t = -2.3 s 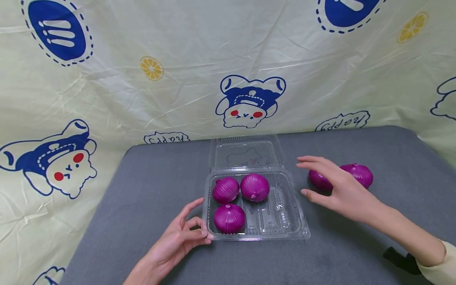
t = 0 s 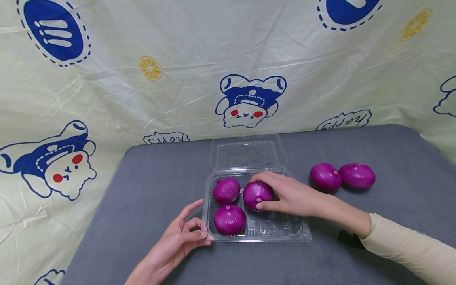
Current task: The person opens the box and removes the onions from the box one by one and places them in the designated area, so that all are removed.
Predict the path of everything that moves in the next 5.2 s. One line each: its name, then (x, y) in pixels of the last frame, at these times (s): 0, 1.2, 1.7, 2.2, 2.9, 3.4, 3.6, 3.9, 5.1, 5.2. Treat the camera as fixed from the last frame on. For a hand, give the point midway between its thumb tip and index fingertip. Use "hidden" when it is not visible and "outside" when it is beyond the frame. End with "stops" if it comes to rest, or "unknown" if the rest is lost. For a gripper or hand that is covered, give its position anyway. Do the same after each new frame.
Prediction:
purple onion: (259, 196) (285, 192) (314, 188) (354, 182) (398, 183) (401, 181) (398, 178) (395, 176) stops
right hand: (260, 193) (291, 190) (317, 187) (353, 179) (397, 170) (398, 167) (400, 164) (400, 161) (400, 160) (396, 161)

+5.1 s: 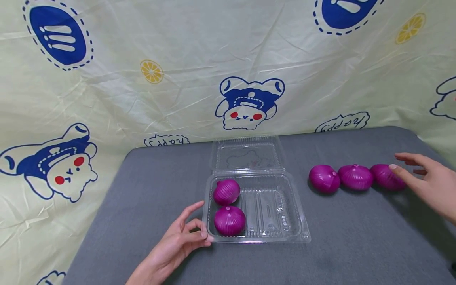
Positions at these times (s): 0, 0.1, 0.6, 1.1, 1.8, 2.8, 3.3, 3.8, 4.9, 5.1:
right hand: (397, 160) (393, 161) (366, 171) (326, 190) (286, 217) (250, 218) (239, 215) (234, 216) stops

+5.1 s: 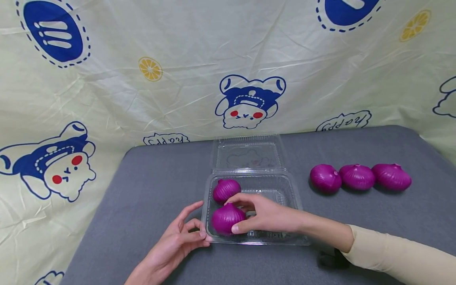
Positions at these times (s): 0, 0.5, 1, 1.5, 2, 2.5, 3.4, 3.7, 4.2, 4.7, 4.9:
purple onion: (229, 219) (247, 216) (270, 216) (299, 212) (327, 208) (335, 209) (340, 206) stops
right hand: (236, 214) (254, 210) (277, 210) (307, 208) (332, 205) (338, 207) (347, 205) (347, 205) (326, 204) (294, 208) (286, 206)

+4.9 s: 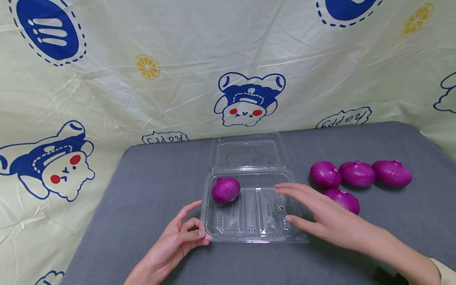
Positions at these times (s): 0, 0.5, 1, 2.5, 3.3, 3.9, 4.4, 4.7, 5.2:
purple onion: (226, 190) (226, 190) (226, 190) (226, 211) (242, 210) (262, 211) (285, 207) (297, 206) (321, 202)
right hand: (286, 205) (267, 205) (247, 195) (230, 209) (246, 209) (268, 209) (292, 207) (304, 208) (327, 203)

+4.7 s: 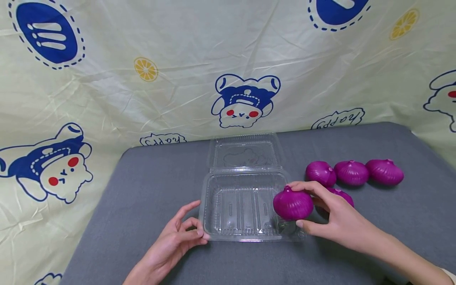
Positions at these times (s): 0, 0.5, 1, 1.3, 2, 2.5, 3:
purple onion: (293, 203) (316, 200) (336, 198) (349, 197) (375, 198) (374, 200) (371, 200)
right hand: (300, 206) (322, 201) (339, 196) (349, 196) (374, 196) (374, 202) (371, 201)

